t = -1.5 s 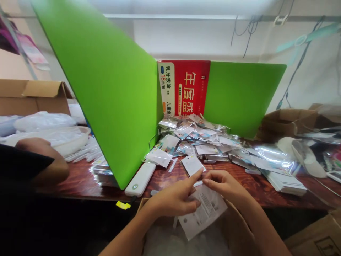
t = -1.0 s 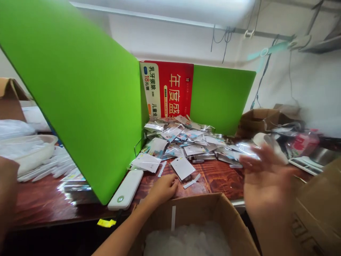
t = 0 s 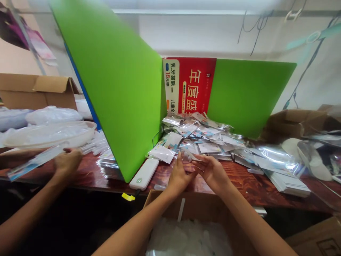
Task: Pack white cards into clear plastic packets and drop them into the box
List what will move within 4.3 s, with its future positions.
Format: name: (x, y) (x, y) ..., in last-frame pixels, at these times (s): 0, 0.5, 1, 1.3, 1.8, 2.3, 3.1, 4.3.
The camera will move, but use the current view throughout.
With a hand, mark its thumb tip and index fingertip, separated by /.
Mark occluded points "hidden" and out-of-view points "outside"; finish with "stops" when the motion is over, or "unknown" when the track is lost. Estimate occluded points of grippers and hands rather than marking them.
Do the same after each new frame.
white card in clear packet: (187, 161) (189, 150) (183, 145) (196, 147) (188, 151) (182, 157) (182, 154) (189, 157)
white adhesive liner strip: (197, 173) (199, 172) (202, 170) (220, 179) (215, 174) (201, 162) (199, 159) (205, 158)
left hand: (195, 170)/(180, 150) (192, 162)/(180, 142) (171, 154)/(178, 143) (191, 165)/(202, 161) (188, 159)/(196, 153) (179, 158)/(184, 153) (180, 157)/(185, 146) (183, 163)/(193, 149)
right hand: (204, 156)/(198, 157) (204, 157)/(195, 156) (190, 162)/(191, 172) (205, 168)/(204, 184) (201, 164)/(199, 178) (210, 163)/(207, 159) (197, 157)/(199, 153) (161, 153)/(153, 150)

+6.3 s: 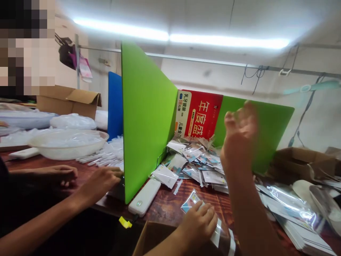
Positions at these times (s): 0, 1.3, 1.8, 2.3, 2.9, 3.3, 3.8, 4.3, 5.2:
white card in clear packet: (201, 215) (195, 183) (196, 186) (210, 198) (201, 198) (211, 213) (221, 225) (202, 255) (204, 208)
white adhesive liner strip: (232, 242) (209, 193) (215, 206) (233, 211) (217, 200) hidden hidden hidden (253, 220)
left hand: (216, 226)/(217, 220) (188, 188)/(197, 175) (195, 192)/(203, 183) (208, 202)/(218, 189) (201, 202)/(208, 187) (214, 206)/(216, 189) (217, 200)/(223, 189) (203, 210)/(211, 213) (196, 182)/(198, 180)

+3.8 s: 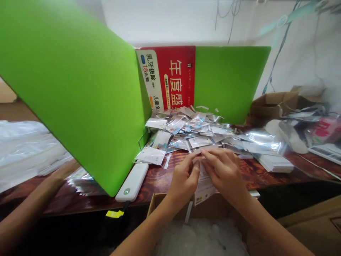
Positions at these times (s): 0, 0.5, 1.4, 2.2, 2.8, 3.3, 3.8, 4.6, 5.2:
white card in clear packet: (204, 183) (191, 213) (188, 173) (190, 177) (186, 177) (190, 174) (191, 183) (201, 188) (191, 184)
left hand: (199, 163)/(203, 151) (188, 176)/(196, 175) (176, 153)/(179, 150) (181, 160)/(186, 150) (176, 160)/(181, 149) (180, 154)/(182, 147) (184, 160)/(185, 153) (194, 162)/(192, 161) (182, 164)/(183, 165)
right hand: (207, 162)/(201, 152) (190, 165)/(188, 169) (229, 144)/(225, 151) unknown

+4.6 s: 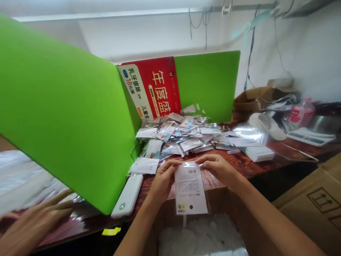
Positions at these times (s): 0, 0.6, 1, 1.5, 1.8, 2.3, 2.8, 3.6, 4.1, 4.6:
white card in clear packet: (190, 189) (181, 187) (187, 171) (202, 199) (201, 165) hidden hidden hidden hidden hidden
white card in clear packet: (144, 166) (144, 166) (144, 166) (144, 166) (144, 166) (144, 166) (144, 166) (146, 165) (172, 164) (171, 163)
white adhesive liner strip: (161, 168) (161, 168) (161, 168) (161, 168) (161, 168) (161, 168) (161, 168) (173, 168) (182, 169) (180, 165)
left hand: (180, 165)/(180, 165) (171, 170)/(172, 170) (187, 176)/(182, 157) (199, 206)/(197, 170) (183, 172)/(177, 160) (180, 171)/(177, 164) (179, 172)/(180, 170) (154, 179)/(151, 171) (163, 173)/(168, 155) (163, 172)/(169, 153)
right hand: (201, 166)/(196, 163) (193, 168)/(187, 165) (202, 156)/(198, 153) (196, 172)/(202, 176) (211, 150)/(215, 157) (202, 146)/(196, 144) (185, 174)/(184, 172) (156, 173)/(153, 173) (182, 157)/(177, 157) (181, 182)/(174, 181)

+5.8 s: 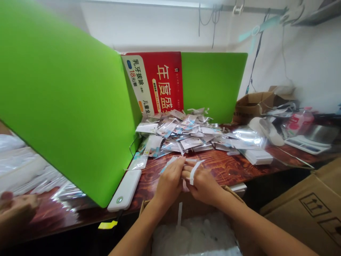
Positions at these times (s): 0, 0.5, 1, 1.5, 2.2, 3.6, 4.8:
white card in clear packet: (177, 169) (187, 189) (199, 200) (194, 204) (180, 174) (190, 193) (190, 184)
white adhesive liner strip: (194, 171) (198, 168) (203, 165) (207, 162) (203, 233) hidden hidden
left hand: (180, 175)/(187, 159) (189, 173)/(191, 164) (195, 173)/(198, 168) (194, 176)/(197, 170) (172, 158)/(169, 158) (176, 171)/(180, 172) (189, 187)/(176, 160)
right hand: (188, 181)/(176, 178) (190, 166)/(182, 166) (195, 167)/(191, 164) (209, 156)/(208, 159) (191, 212)/(190, 222) (202, 164)/(197, 165) (193, 167)/(192, 158)

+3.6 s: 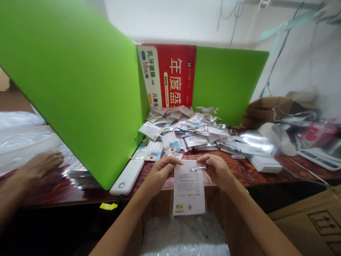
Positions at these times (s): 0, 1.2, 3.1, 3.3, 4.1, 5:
white card in clear packet: (189, 188) (190, 180) hidden hidden hidden hidden
white card in clear packet: (173, 156) (173, 156) (187, 170) (184, 169) (189, 174) (189, 191)
white adhesive liner strip: hidden hidden (199, 166) (194, 166) (204, 179) hidden
left hand: (177, 165)/(181, 166) (188, 183)/(178, 155) (183, 182)/(185, 164) (179, 176)/(188, 163) (175, 174)/(186, 156) (191, 174)/(197, 168)
right hand: (204, 162)/(199, 162) (194, 163)/(195, 155) (194, 165)/(197, 170) (188, 172)/(189, 174) (193, 186)/(182, 168) (200, 170)/(195, 168)

